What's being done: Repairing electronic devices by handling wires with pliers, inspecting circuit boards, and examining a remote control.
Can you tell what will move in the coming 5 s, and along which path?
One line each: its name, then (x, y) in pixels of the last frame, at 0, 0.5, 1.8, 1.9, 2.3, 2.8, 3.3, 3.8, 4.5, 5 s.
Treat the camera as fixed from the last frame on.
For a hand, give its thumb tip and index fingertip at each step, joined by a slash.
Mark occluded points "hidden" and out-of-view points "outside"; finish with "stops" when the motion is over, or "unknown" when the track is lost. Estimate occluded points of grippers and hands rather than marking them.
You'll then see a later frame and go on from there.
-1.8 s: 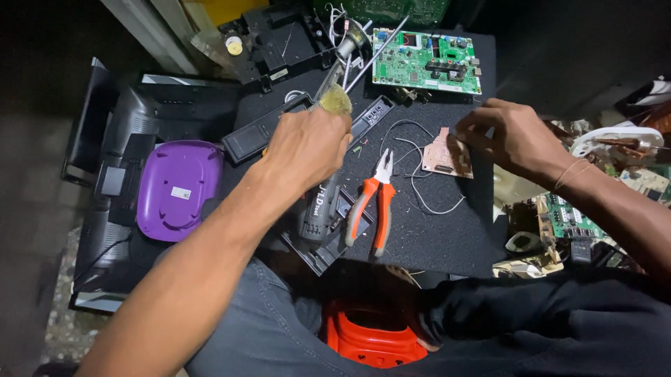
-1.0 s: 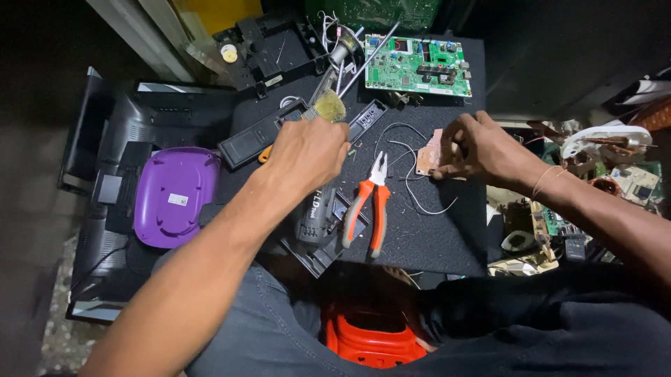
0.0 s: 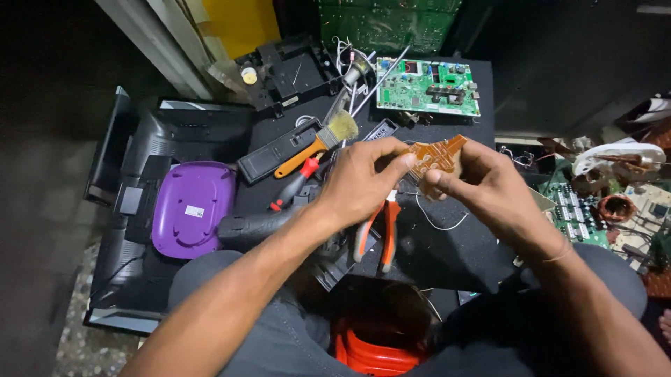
small orange and green circuit board: (436, 158) (433, 136) (457, 145) (451, 146) (446, 144) (444, 145) (433, 156) (423, 163) (428, 157) (428, 159)
left hand: (412, 156)/(417, 158) (406, 135)/(411, 136) (424, 153)/(429, 141) (417, 152)/(422, 142) (423, 142)/(432, 129) (426, 143)/(438, 138) (418, 157)/(422, 151) (401, 165)/(402, 156) (407, 157)/(407, 153) (413, 159)/(411, 157)
right hand: (426, 175)/(425, 168) (408, 152)/(422, 150) (442, 159)/(429, 132) (450, 162)/(425, 144) (435, 161)/(422, 160) (430, 162)/(427, 178) (424, 168)/(419, 162) (426, 152)/(413, 146) (435, 145)/(420, 135) (434, 144)/(421, 137)

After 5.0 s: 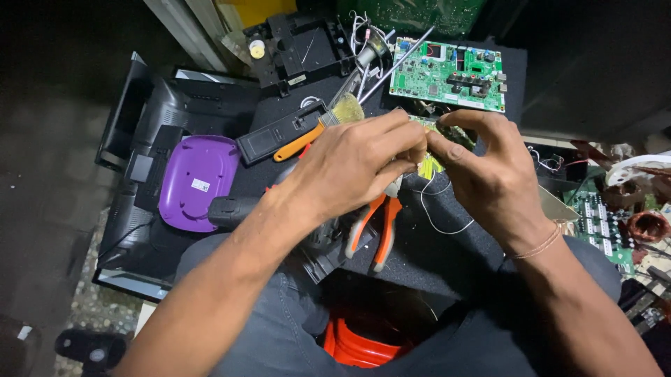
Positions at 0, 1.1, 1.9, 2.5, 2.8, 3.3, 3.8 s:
small orange and green circuit board: (430, 159) (430, 162) (436, 154) (452, 125) (435, 135) (426, 135) (426, 135)
left hand: (415, 157)/(412, 156) (408, 161)/(406, 163) (419, 149)/(410, 154) (405, 138)/(402, 104) (412, 138)/(407, 125) (403, 142)/(402, 136) (405, 139)/(403, 140)
right hand: (443, 142)/(428, 133) (448, 151)/(422, 137) (435, 153)/(426, 134) (459, 134)/(462, 122) (434, 158)/(430, 136) (437, 156)/(431, 132) (447, 146)/(437, 135)

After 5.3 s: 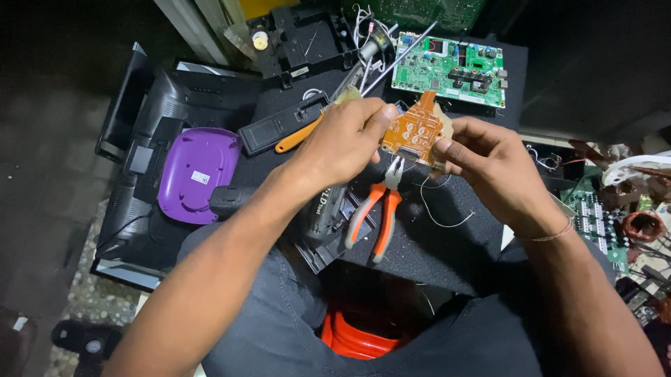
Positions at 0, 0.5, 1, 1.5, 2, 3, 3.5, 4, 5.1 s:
small orange and green circuit board: (416, 132) (427, 127) (389, 96) (342, 100) (349, 108) (426, 124) (409, 92) (406, 91) (414, 99)
left hand: (393, 110)/(369, 139) (400, 115)/(401, 140) (364, 100)/(365, 110) (326, 115)/(325, 114) (331, 122)/(324, 110) (399, 136)/(402, 135) (378, 126)/(378, 132) (376, 126)/(375, 131) (363, 110)/(378, 111)
right hand: (439, 145)/(429, 140) (449, 137)/(440, 130) (477, 130)/(462, 118) (499, 181)/(498, 152) (469, 244)/(468, 202) (439, 160)/(424, 159) (430, 108)/(410, 114) (425, 106)/(404, 120) (427, 113)/(404, 110)

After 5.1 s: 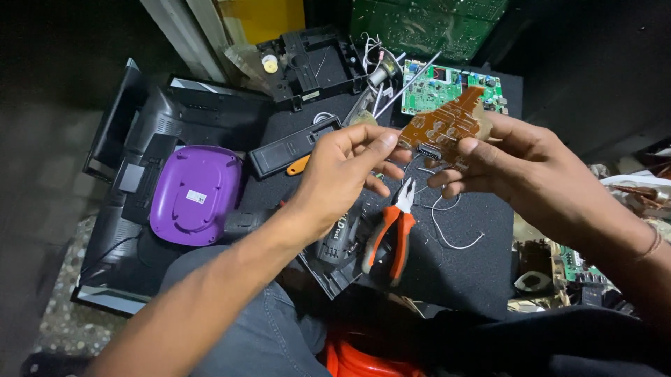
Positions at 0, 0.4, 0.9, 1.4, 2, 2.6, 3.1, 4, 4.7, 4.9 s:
small orange and green circuit board: (445, 130) (433, 175) (427, 174) (360, 132) (351, 145) (357, 148) (359, 155) (368, 149) (488, 164) (478, 185)
left hand: (395, 139)/(405, 139) (399, 151)/(412, 138) (401, 154)/(412, 139) (329, 107)/(336, 98) (335, 111)/(340, 101) (345, 114)/(343, 99) (349, 119)/(348, 104) (354, 124)/(350, 99) (391, 170)/(392, 132) (390, 183)/(397, 152)
right hand: (460, 144)/(433, 140) (464, 173)/(426, 168) (472, 184)/(421, 169) (491, 190)/(472, 152) (500, 247)/(482, 215) (500, 250)/(485, 232) (482, 257)/(473, 241) (467, 207)/(463, 197) (514, 159)/(508, 162) (506, 195)/(510, 181)

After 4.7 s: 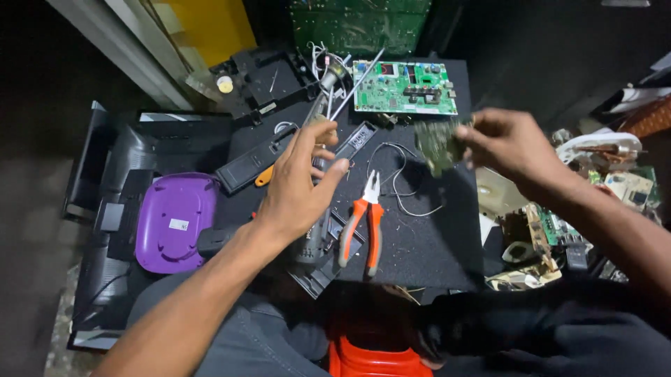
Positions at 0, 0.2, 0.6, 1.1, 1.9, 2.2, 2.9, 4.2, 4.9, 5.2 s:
small orange and green circuit board: (440, 145) (443, 166) stops
left hand: (343, 163)/(337, 128) (344, 175)/(347, 146) (345, 235)/(324, 240) (327, 303)/(335, 257) (325, 180)/(341, 181) (354, 162)/(352, 162) (341, 166)/(345, 169) (368, 162)/(362, 145) (420, 182)/(419, 151) (421, 183)/(412, 162)
right hand: (460, 135)/(457, 139) (463, 170)/(467, 157) (473, 210)/(468, 167) (462, 258)/(438, 208) (476, 276)/(465, 259) (465, 252)/(446, 213) (463, 219)/(450, 187) (442, 180)/(461, 147) (504, 190)/(519, 170) (492, 195)/(510, 174)

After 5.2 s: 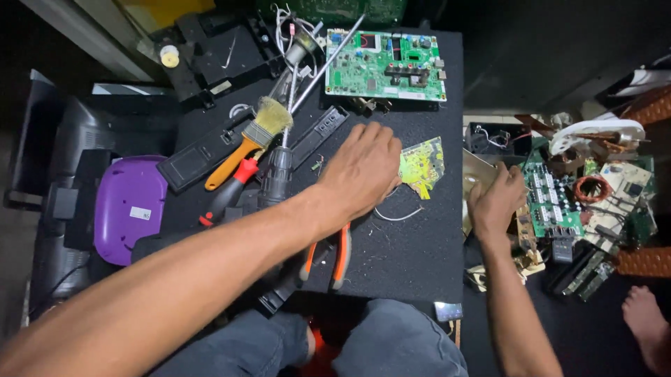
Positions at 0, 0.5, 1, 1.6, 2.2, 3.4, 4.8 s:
small orange and green circuit board: (421, 165) (421, 165) (460, 179) (476, 231) (473, 232) (475, 232) (540, 218)
left hand: (398, 179)/(389, 154) (386, 184)/(392, 174) (400, 199)/(399, 170) (448, 214)/(462, 190) (439, 217)/(437, 205) (373, 237)/(371, 210) (376, 228)/(376, 206)
right hand: (479, 186)/(500, 163) (479, 175)/(484, 163) (461, 170)/(491, 179) (489, 213)/(497, 233) (459, 227)/(498, 212) (472, 232)/(480, 228) (540, 235)/(544, 229)

